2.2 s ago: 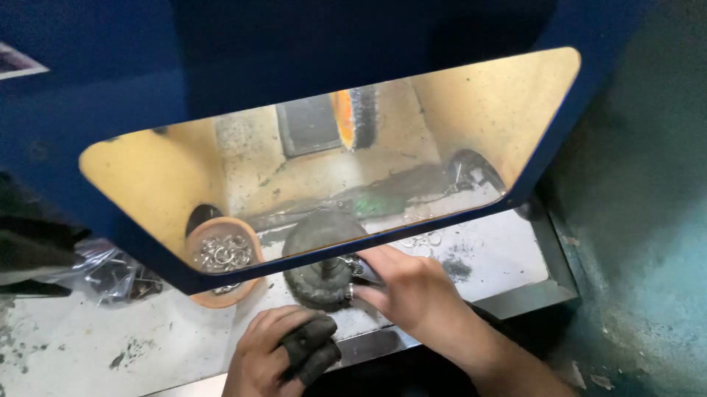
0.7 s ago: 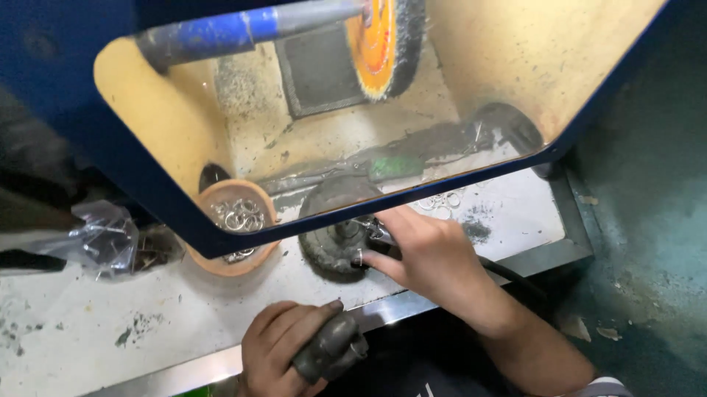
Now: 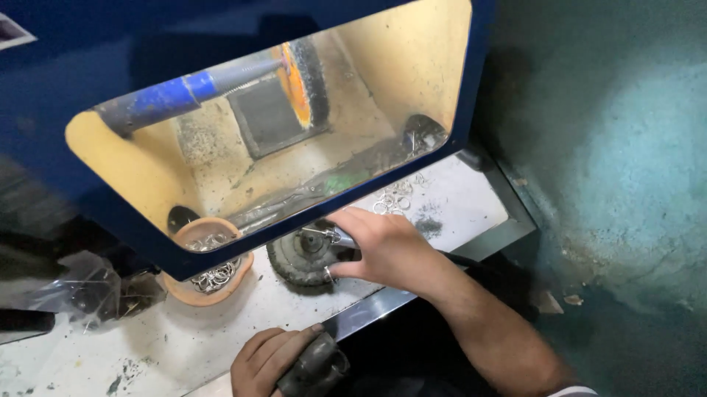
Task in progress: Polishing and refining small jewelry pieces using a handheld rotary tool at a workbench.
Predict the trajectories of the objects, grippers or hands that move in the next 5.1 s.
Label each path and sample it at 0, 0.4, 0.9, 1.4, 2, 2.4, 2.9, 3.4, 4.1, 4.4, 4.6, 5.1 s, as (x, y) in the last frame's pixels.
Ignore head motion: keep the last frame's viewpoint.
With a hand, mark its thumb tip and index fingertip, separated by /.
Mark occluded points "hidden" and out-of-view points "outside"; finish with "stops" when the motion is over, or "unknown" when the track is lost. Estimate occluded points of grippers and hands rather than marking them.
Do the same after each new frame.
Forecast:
small silver ring: (328, 272) (332, 275) (339, 270) (336, 271) (340, 249) (338, 259) (335, 272) stops
small silver ring: (336, 367) (327, 357) (327, 321) hidden hidden hidden hidden hidden hidden hidden hidden hidden
left hand: (288, 369)/(313, 330) (304, 372)/(299, 313) (315, 319)/(295, 305) (320, 314)/(299, 289) (329, 315)/(296, 281) (332, 313)/(309, 283) (324, 317)/(309, 290) (318, 314)/(305, 289) (320, 305)/(314, 274) (322, 294)/(312, 276) (315, 287)/(308, 266) (319, 290)/(312, 270)
right hand: (332, 274)/(327, 221) (338, 275)/(326, 226) (346, 271)/(331, 224) (341, 273)/(321, 218) (344, 249)/(332, 210) (343, 260)/(337, 218) (340, 274)/(340, 211) (339, 267)/(339, 215) (335, 270)/(332, 216) (332, 273)/(324, 218) stops

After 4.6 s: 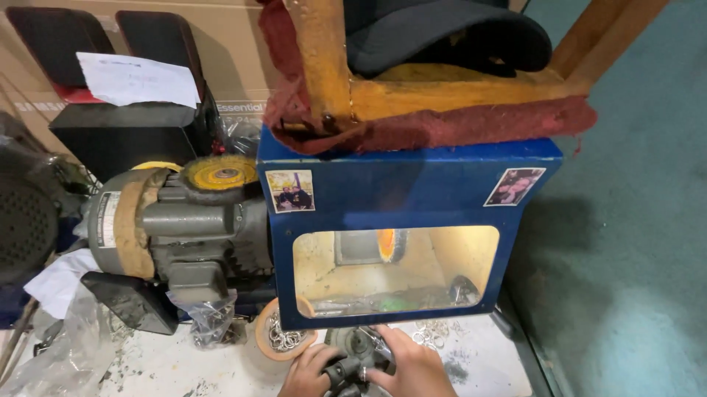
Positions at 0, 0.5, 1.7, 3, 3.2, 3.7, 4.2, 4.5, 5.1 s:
gray handheld rotary tool: (382, 351) (382, 349) (390, 349) (453, 337) (436, 329) (455, 333) (431, 335) (390, 366) (393, 364)
left hand: (345, 385)/(346, 364) (347, 390)/(347, 369) (371, 383)/(369, 363) (384, 386)/(370, 369) (381, 380)/(370, 370) (384, 393)/(374, 364) (384, 393)/(368, 353) outside/(367, 364) outside/(381, 389)
right hand: (367, 376)/(377, 326) (367, 377)/(374, 325) (377, 372)/(385, 321) (434, 357)/(449, 317) (416, 341)/(432, 305) (442, 341)/(449, 307) (415, 339)/(419, 312) (382, 374)/(384, 351) (396, 380)/(392, 361)

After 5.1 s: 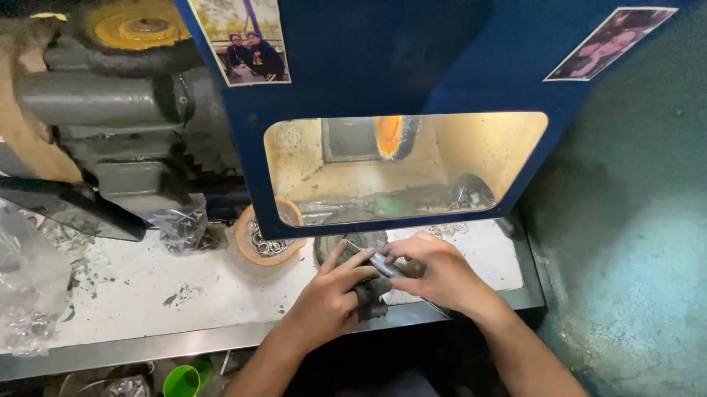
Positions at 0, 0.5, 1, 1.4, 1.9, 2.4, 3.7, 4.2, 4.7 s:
left hand: (379, 301)/(377, 293) (378, 299)/(373, 293) (373, 300)/(365, 300) (376, 301)/(363, 298) (374, 302)/(359, 303) (375, 305)/(367, 301) (366, 301)/(367, 301) (365, 303)/(363, 302) (383, 302)/(381, 287)
right hand: (391, 281)/(388, 264) (391, 186)/(389, 167) (361, 135)/(379, 135) (356, 148)/(370, 145) (377, 169)/(370, 155) (352, 136)/(379, 123) (358, 153)/(351, 142) (360, 158)/(350, 141) (431, 229)/(428, 202)

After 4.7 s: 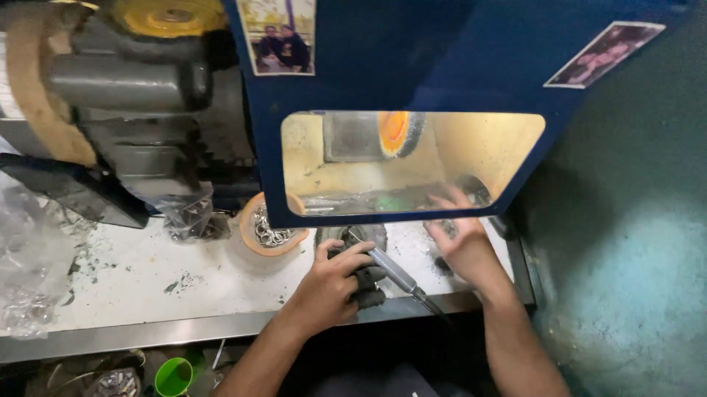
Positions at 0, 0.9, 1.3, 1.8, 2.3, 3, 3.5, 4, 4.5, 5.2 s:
gray handheld rotary tool: (393, 270) (449, 276) (467, 238) (455, 217) (471, 236) (447, 221) (456, 233) (469, 233) (462, 218) (457, 205)
left hand: (382, 293)/(380, 279) (369, 296)/(362, 269) (365, 281)/(353, 252) (363, 277)/(354, 257) (365, 280)/(355, 256) (369, 280)/(365, 256) (368, 285)/(364, 260) (369, 288)/(361, 253) (365, 289)/(362, 254) (368, 286)/(363, 263)
right hand: (429, 225)/(427, 199) (437, 283)/(447, 260) (447, 253)/(464, 226) (437, 228)/(457, 205) (446, 255)/(465, 220) (424, 237)/(447, 207) (443, 248)/(457, 214) (449, 248)/(464, 225) (457, 230)/(453, 221) (453, 226)/(455, 202)

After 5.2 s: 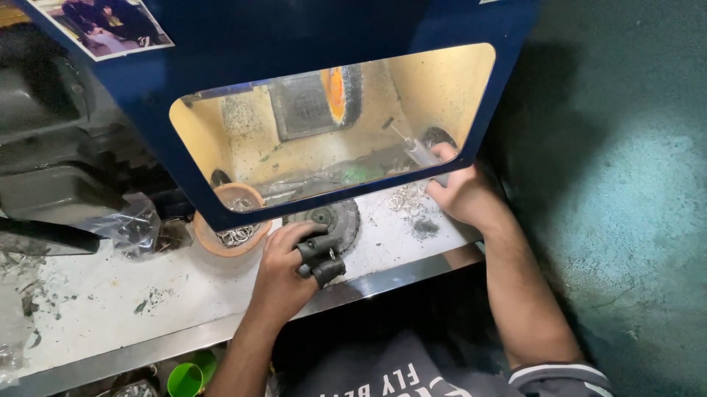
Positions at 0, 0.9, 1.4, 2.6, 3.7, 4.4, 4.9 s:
gray handheld rotary tool: (426, 160) (442, 183) (439, 180) (434, 207) (355, 211) (381, 222) (373, 165)
right hand: (425, 183)/(424, 157) (422, 194)/(438, 172) (424, 188)/(436, 172) (425, 218)/(438, 195) (344, 245)/(355, 200) (375, 234)/(381, 206) (356, 186)/(372, 147)

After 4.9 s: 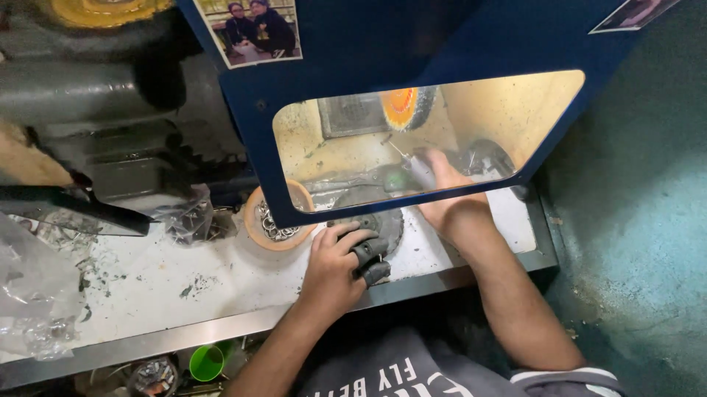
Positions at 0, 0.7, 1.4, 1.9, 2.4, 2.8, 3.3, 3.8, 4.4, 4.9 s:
gray handheld rotary tool: (422, 174) (402, 164) (442, 217) (441, 214) (446, 230) (434, 248) stops
right hand: (405, 194)/(421, 155) (395, 182)/(401, 145) (440, 225)/(443, 205) (439, 222)/(441, 205) (440, 235)/(444, 220) (417, 253)/(423, 236) (412, 254)/(422, 237) stops

